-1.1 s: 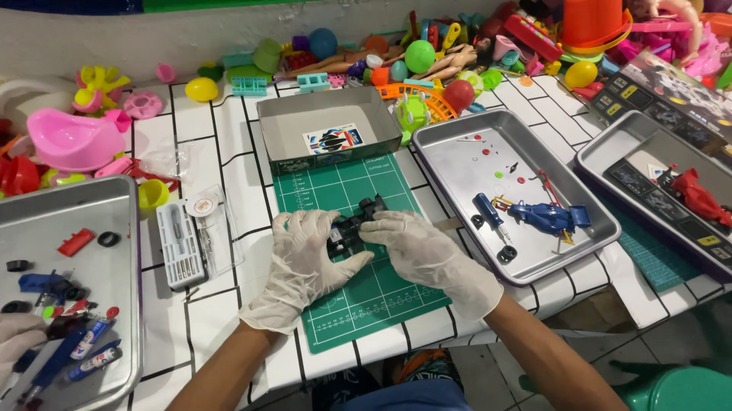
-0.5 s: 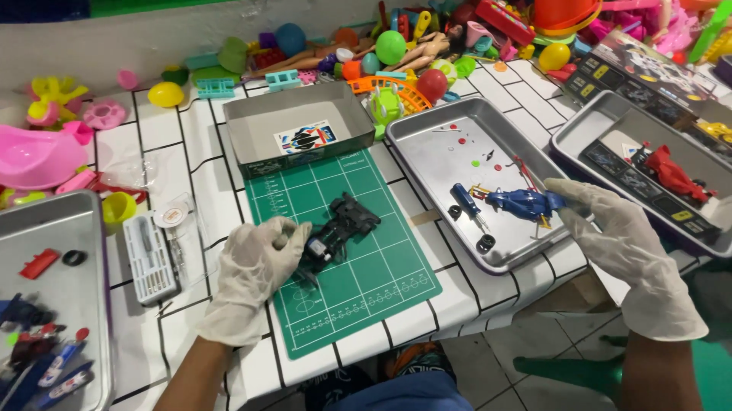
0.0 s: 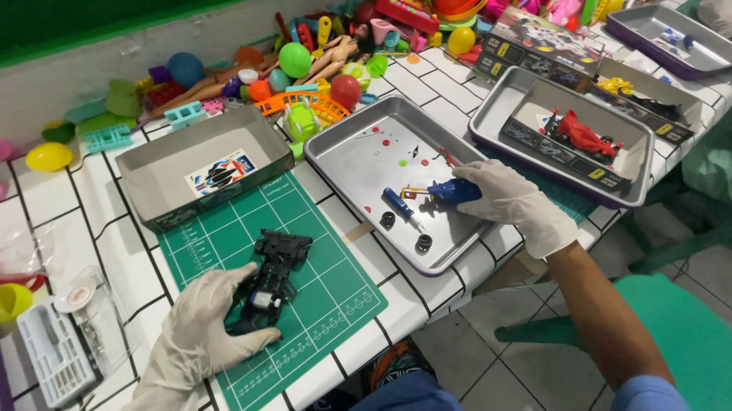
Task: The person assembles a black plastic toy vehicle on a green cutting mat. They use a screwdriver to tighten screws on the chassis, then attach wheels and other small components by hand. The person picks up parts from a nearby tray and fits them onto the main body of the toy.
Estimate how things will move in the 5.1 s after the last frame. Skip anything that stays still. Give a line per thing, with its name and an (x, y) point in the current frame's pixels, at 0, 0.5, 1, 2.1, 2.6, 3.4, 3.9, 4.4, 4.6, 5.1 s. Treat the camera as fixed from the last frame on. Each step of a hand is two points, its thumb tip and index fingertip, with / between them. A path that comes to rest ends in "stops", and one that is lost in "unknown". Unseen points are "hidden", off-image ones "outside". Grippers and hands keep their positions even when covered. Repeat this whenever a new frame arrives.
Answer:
black toy car chassis: (269, 283) (266, 280) (290, 283) (271, 302) (280, 274) (294, 298) stops
blue toy car body shell: (453, 191) (439, 155) (404, 151) (418, 159) stops
black toy wheel: (423, 243) (423, 243) (423, 243) (419, 226) (440, 214) (447, 200) (498, 248) (463, 233) (448, 241) (402, 332)
thin metal axle pin: (363, 134) (363, 134) (363, 134) (363, 134) (363, 134) hidden hidden (379, 140) (382, 227) (388, 343)
left hand: (278, 332)/(251, 265) (288, 336)/(248, 267) (278, 339)/(272, 285) (262, 287)/(240, 273) (268, 295)/(228, 307) (371, 140)/(369, 142) (371, 132)/(367, 127) (379, 143)/(365, 167) (387, 233)/(375, 250) (390, 366)/(399, 349)
right hand: (462, 209)/(451, 171) (433, 172)/(448, 153) (408, 177)/(406, 169) (422, 230)/(407, 221) (434, 220)/(420, 218) (446, 209)/(438, 191) (511, 247)/(490, 227) (486, 237)/(454, 218) (472, 240)/(438, 227) (424, 338)/(397, 323)

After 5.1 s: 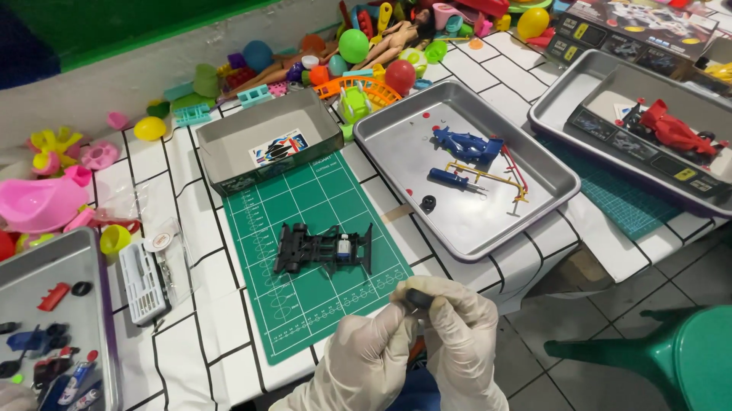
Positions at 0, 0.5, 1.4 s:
left hand: (404, 329)/(415, 317) (414, 316)/(418, 339) (405, 315)/(400, 352)
right hand: (436, 302)/(413, 288) (436, 302)/(417, 289) (425, 312)/(413, 300)

